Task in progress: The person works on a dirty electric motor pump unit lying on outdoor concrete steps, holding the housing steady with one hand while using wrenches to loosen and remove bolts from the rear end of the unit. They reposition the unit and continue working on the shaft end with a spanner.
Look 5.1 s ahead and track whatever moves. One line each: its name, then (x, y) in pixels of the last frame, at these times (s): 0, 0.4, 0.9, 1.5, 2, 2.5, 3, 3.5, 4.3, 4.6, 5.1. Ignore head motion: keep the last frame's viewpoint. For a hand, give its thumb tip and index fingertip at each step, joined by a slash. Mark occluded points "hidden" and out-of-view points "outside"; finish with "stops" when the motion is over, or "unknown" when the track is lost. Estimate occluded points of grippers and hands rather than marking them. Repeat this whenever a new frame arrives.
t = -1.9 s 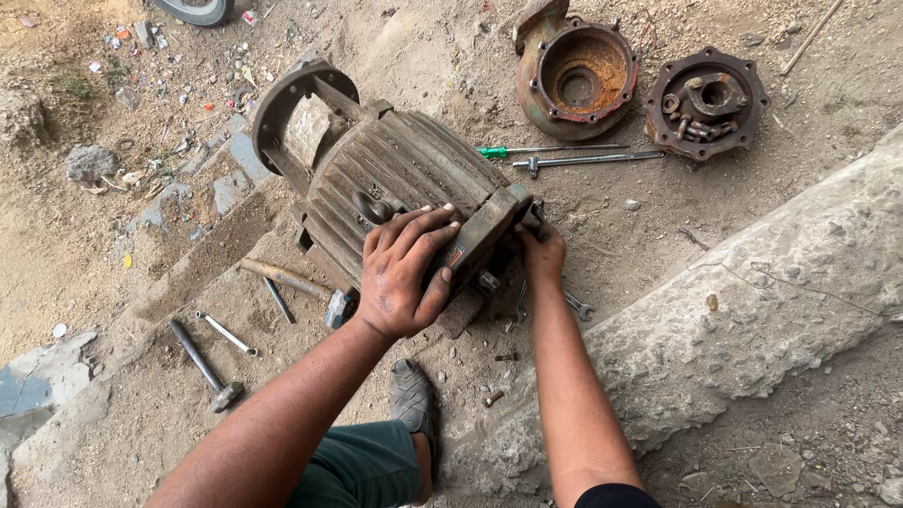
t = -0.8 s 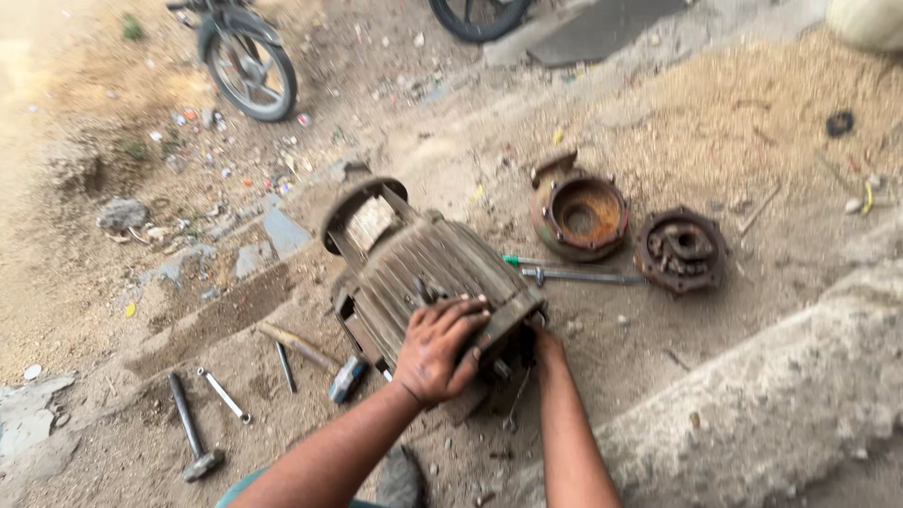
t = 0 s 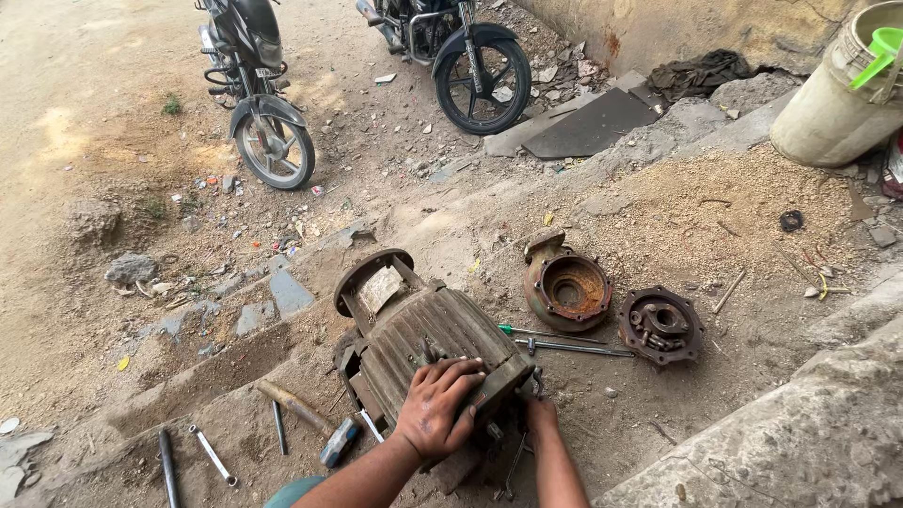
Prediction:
long double-ended ring spanner: (522, 440) (520, 443) (522, 442) (522, 437) (528, 438) (524, 434) (514, 436) (525, 405) (500, 386) stops
left hand: (471, 416)/(478, 377) (471, 420)/(478, 380) (470, 420)/(479, 380) (475, 416)/(483, 377) (474, 419)/(483, 379) (473, 419)/(482, 379) (468, 422)/(478, 382) (468, 420)/(476, 382) (430, 398)/(438, 365) (427, 395)/(434, 362) (419, 394)/(426, 364)
right hand: (515, 379)/(511, 386) (513, 378)/(508, 382) (516, 375)/(511, 390) (517, 375)/(514, 374) (519, 378)/(514, 386) (519, 376)/(516, 390) (518, 380)/(514, 379) (514, 394)/(523, 380) (484, 370)/(489, 371) (479, 370)/(480, 376) (483, 371)/(492, 369)

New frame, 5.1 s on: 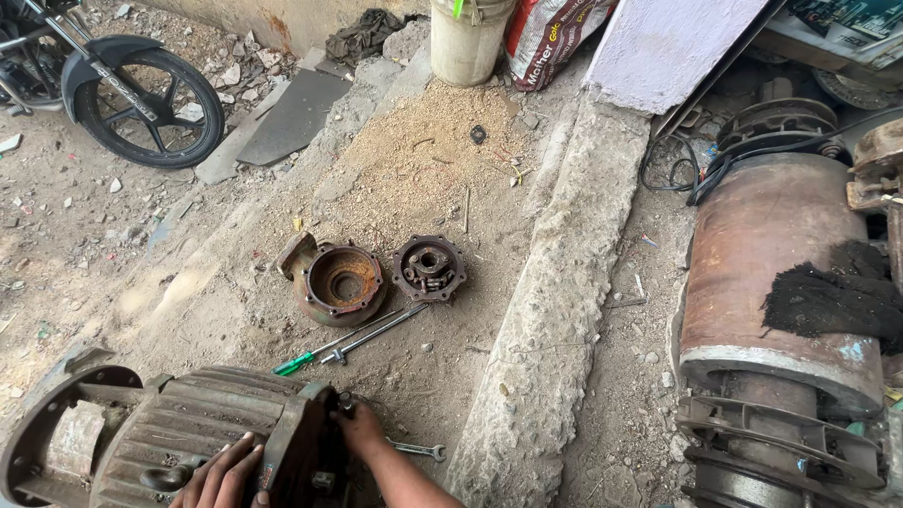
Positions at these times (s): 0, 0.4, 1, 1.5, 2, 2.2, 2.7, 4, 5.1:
long double-ended ring spanner: (346, 408) (348, 411) (364, 402) (335, 414) (333, 409) (333, 410) (336, 415) hidden hidden
left hand: (263, 485)/(253, 449) (270, 486)/(260, 445) (288, 494)/(276, 449) (226, 474)/(233, 438) (226, 473)/(237, 437) (225, 479)/(232, 438) (231, 498)/(214, 451) (315, 477)/(303, 433) (313, 474)/(301, 435)
right hand: (325, 407)/(335, 397) (323, 409)/(332, 397) (340, 403)/(354, 410) (305, 407)/(317, 386) (306, 409)/(318, 383) (306, 408)/(319, 380) (303, 408)/(321, 375) (358, 383)/(367, 379) (355, 387)/(369, 385)

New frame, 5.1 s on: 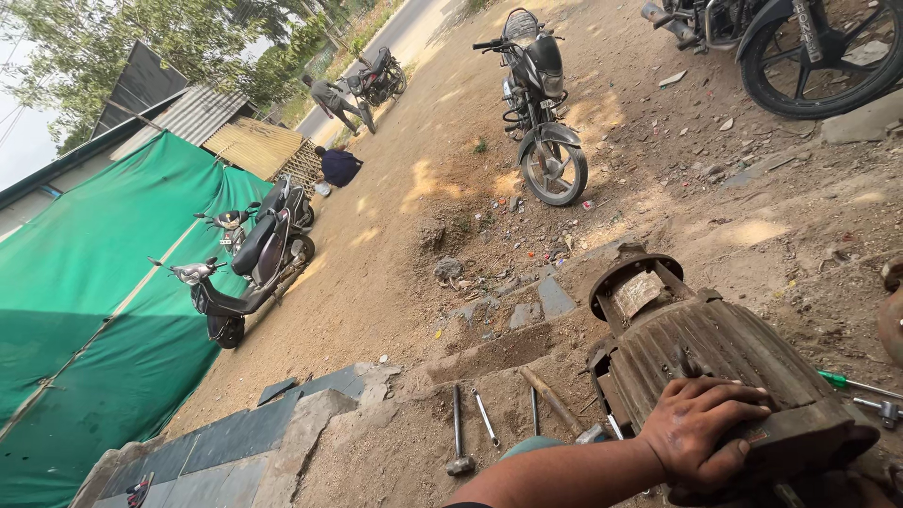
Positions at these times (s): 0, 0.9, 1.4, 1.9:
left hand: (738, 453)/(752, 417) (719, 454)/(742, 415) (723, 456)/(744, 414) (739, 473)/(759, 429)
right hand: (829, 435)/(846, 450) outside outside outside

